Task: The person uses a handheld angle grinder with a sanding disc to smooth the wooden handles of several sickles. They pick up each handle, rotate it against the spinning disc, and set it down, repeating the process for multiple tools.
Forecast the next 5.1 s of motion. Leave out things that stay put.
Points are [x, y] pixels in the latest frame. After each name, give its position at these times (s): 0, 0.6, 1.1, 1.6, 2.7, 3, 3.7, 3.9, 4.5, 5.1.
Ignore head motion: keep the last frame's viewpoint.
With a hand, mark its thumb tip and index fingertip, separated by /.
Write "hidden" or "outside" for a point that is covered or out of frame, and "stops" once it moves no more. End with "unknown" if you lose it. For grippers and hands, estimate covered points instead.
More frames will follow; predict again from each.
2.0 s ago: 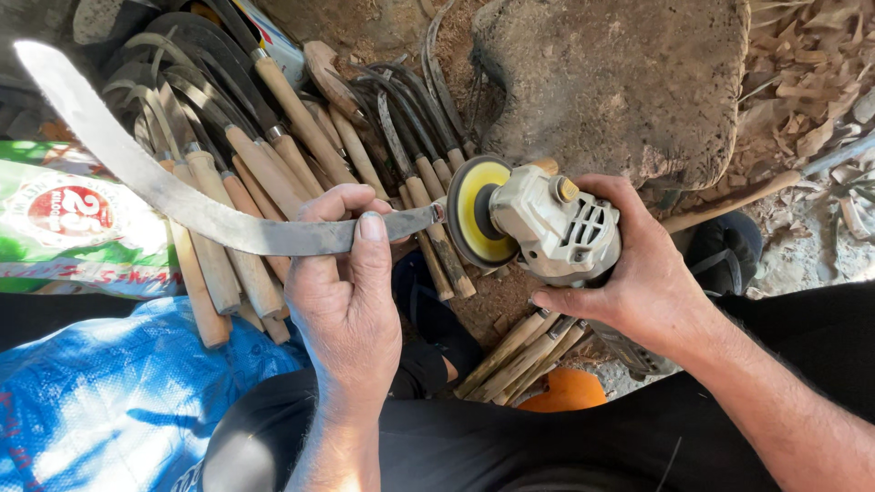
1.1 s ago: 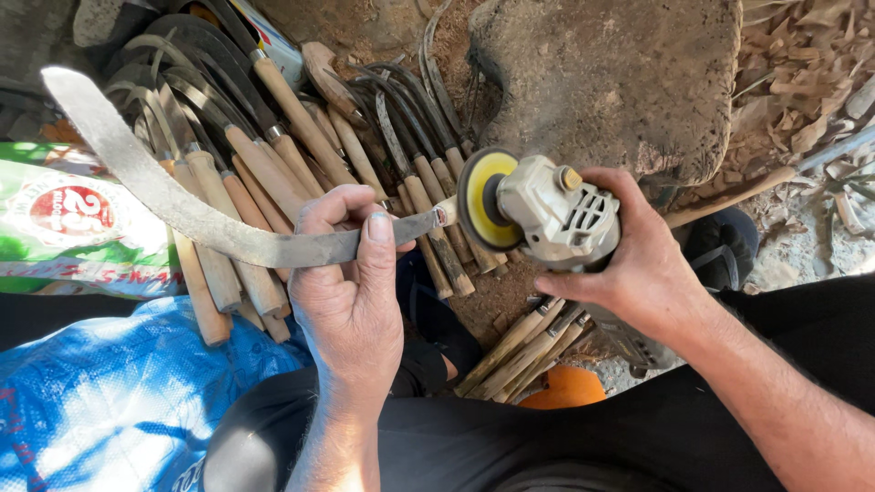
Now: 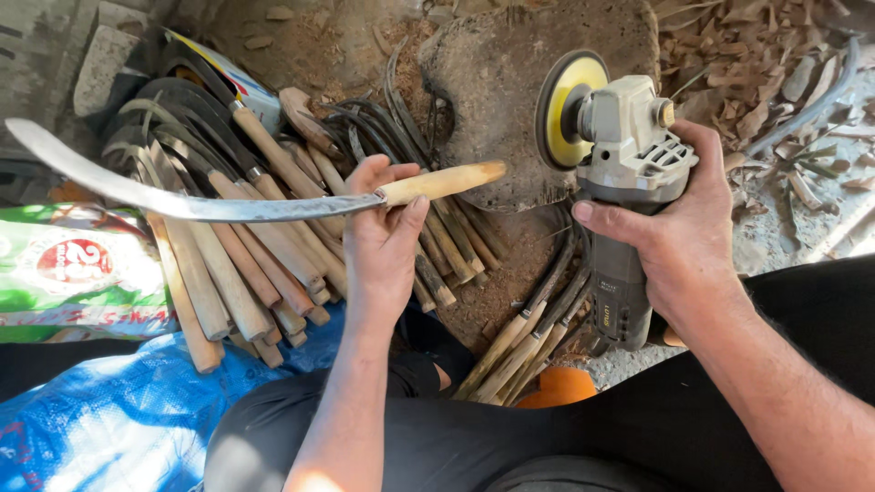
sickle with pale wooden handle: [301, 209] [269, 117] [375, 157] [374, 208] [390, 216] [382, 196] [511, 161] [526, 164] [417, 258] [525, 175]
angle grinder with yellow sanding disc: [629, 178] [651, 208] [657, 212] [675, 207] [593, 251] [582, 244] [572, 290] [578, 307] [599, 254] [581, 293]
left hand: [424, 200]/[390, 160] [380, 168]/[344, 129] [355, 190]/[357, 132] [349, 214]/[364, 157] [330, 276]/[289, 207] [325, 260]/[261, 205] [405, 282]/[350, 248] [419, 290]/[371, 261] [418, 298]/[361, 265] [430, 312]/[362, 293]
right hand: [579, 214]/[651, 129] [602, 252]/[674, 157] [606, 265]/[680, 156] [614, 260]/[707, 143] [563, 319]/[600, 182] [548, 316]/[586, 179] [548, 375]/[585, 214] [553, 395]/[590, 219] [554, 343]/[602, 184] [554, 390]/[578, 212]

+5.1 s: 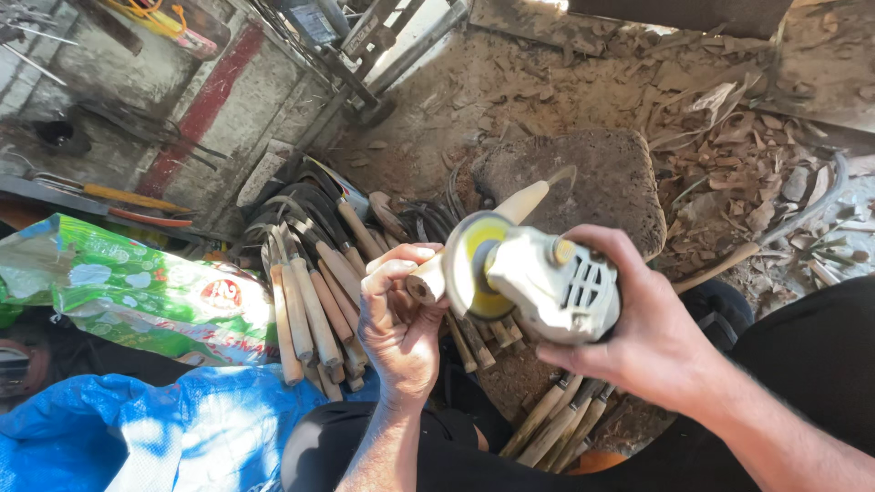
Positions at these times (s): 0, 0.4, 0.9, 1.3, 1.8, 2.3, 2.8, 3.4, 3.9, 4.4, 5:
sickle with pale wooden handle: [515, 206] [444, 261] [439, 263] [460, 242] [441, 262] [513, 207] [453, 235] [446, 266] [431, 280] [487, 299] [545, 342]
angle grinder with yellow sanding disc: [561, 290] [568, 268] [557, 273] [572, 249] [562, 268] [547, 282] [585, 250] [571, 262] [553, 288] [588, 260] [642, 231]
left hand: [457, 296]/[414, 271] [439, 291]/[409, 260] [446, 290]/[408, 264] [434, 288]/[396, 263] [437, 292]/[406, 263] [437, 290]/[403, 263] [421, 288]/[384, 255] [419, 289]/[395, 249] [437, 300]/[416, 260] [464, 321]/[448, 297] [535, 366]/[540, 342]
right hand: [541, 357]/[560, 238] [544, 330]/[573, 221] [537, 333]/[564, 222] [548, 308]/[585, 209] [538, 328]/[564, 217] [528, 344]/[550, 233] [549, 305]/[590, 205] [545, 325]/[572, 221] [532, 348]/[546, 233] [559, 306]/[594, 217] [591, 276]/[655, 183]

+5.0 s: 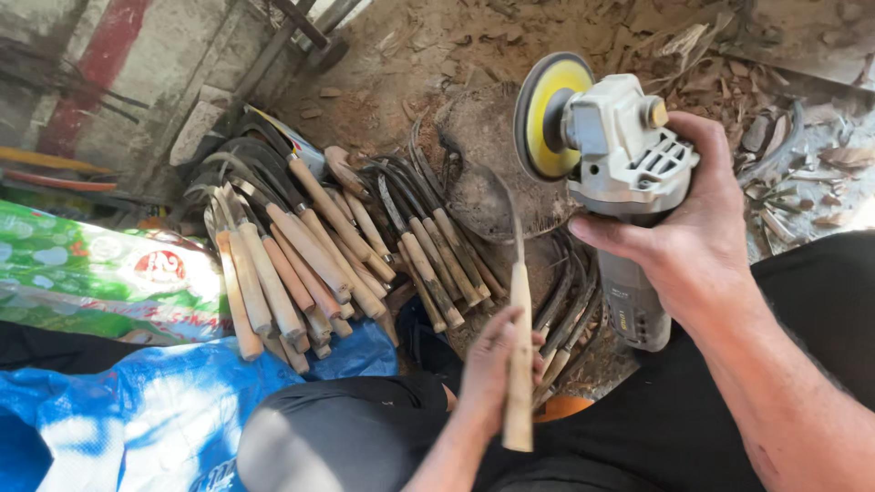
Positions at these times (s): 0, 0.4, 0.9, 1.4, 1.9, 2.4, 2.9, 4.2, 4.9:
sickle with pale wooden handle: [521, 301] [406, 231] [427, 216] [401, 228] [386, 241] [422, 232] [387, 241] [398, 203] [394, 203]
angle grinder with yellow sanding disc: [629, 178] [634, 192] [591, 217] [550, 239] [537, 254] [561, 226] [535, 244] [575, 129] [559, 154]
left hand: [511, 326]/[516, 302] [398, 252]/[381, 213] [402, 241]/[376, 206] [398, 256]/[385, 213] [413, 253]/[393, 217] [422, 257]/[386, 213] [379, 245]/[380, 214] [341, 150]/[347, 123] [302, 142]/[344, 115]
right hand: [574, 229]/[644, 124] [581, 240]/[655, 133] [557, 280]/[594, 167] [523, 310]/[548, 190] [524, 333]/[543, 202] [531, 292]/[564, 175] [518, 316]/[528, 195] [547, 187]/[582, 83] [531, 209]/[563, 111]

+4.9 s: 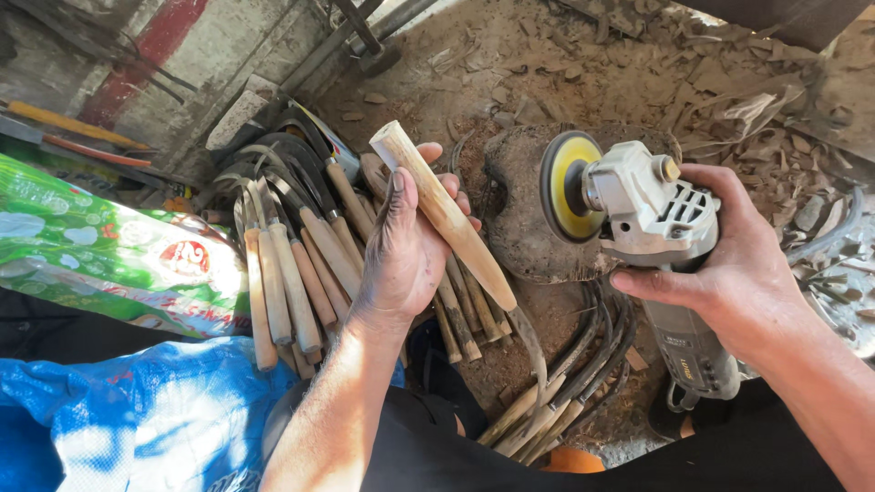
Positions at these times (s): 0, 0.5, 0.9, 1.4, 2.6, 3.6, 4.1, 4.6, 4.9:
sickle with pale wooden handle: [476, 257] [496, 224] [452, 200] [352, 207] [376, 243] [469, 224] [475, 225] [474, 232] [463, 296]
angle grinder with yellow sanding disc: [659, 230] [634, 237] [663, 223] [661, 229] [615, 256] [630, 248] [632, 247] [626, 249] [643, 241]
left hand: [393, 181]/[434, 152] [434, 201]/[419, 170] [436, 217]/[404, 179] [474, 212]/[466, 193] [491, 225]/[483, 213] [501, 240]/[478, 201] [502, 248]/[485, 208] [496, 252]/[485, 221] [490, 247]/[487, 232]
right hand: [620, 284]/[666, 182] [599, 296]/[642, 189] [619, 279]/[674, 172] [619, 305]/[670, 179] [591, 321]/[625, 193] [601, 314]/[650, 189] [602, 312]/[651, 186] [603, 320]/[643, 192] [615, 306]/[667, 180]

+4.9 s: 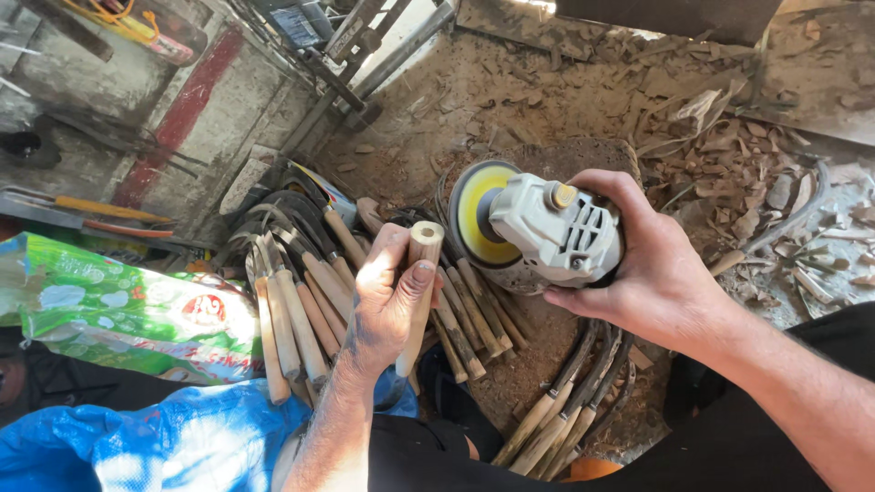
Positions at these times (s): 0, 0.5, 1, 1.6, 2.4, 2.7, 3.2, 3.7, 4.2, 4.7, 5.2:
sickle with pale wooden handle: [418, 307] [424, 316] [426, 255] [433, 308] [435, 309] [434, 309] [435, 311] [435, 313] [431, 321] [438, 343] [438, 329]
left hand: [431, 262]/[436, 251] [439, 271]/[438, 246] [448, 270]/[428, 231] [444, 270]/[441, 240] [431, 267]/[443, 243] [427, 265]/[441, 240] [439, 270]/[441, 244] [424, 262]/[449, 252] [425, 268]/[436, 245] [453, 278]/[439, 257] [442, 275]/[449, 252]
right hand: [549, 298]/[569, 185] [542, 297]/[566, 189] [549, 306]/[559, 190] [556, 306]/[561, 188] [561, 306]/[558, 186] [557, 298]/[564, 184] [555, 308]/[554, 191] [561, 300]/[564, 185] [559, 301]/[564, 190] [560, 315]/[556, 202] [558, 308]/[559, 194]

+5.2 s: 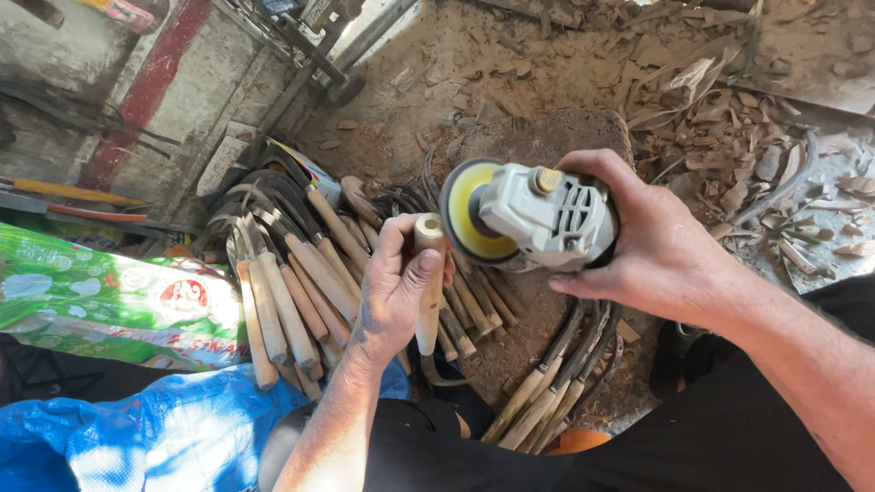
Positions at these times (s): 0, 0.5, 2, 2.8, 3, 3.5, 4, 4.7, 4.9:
sickle with pale wooden handle: [429, 312] [433, 311] [430, 310] [444, 317] [447, 318] [394, 194] [475, 273] [213, 270] [160, 273]
angle grinder with yellow sanding disc: [552, 220] [558, 216] [540, 227] [540, 235] [561, 208] [692, 131] [746, 145] [703, 198] [642, 238]
left hand: [433, 256]/[440, 231] [426, 249]/[447, 231] [401, 243]/[430, 233] [400, 239]/[430, 236] [401, 233]/[434, 223] [312, 234]/[281, 246] [473, 316]/[487, 320] [267, 352]/[290, 290] [238, 360]/[249, 279]
right hand: [553, 288]/[555, 169] [557, 281]/[558, 161] [552, 291]/[547, 176] [551, 299]/[541, 179] [556, 279]/[561, 160] [630, 198]/[702, 54] [706, 168]/[763, 52] [684, 218]/[699, 112] [617, 294]/[632, 161]

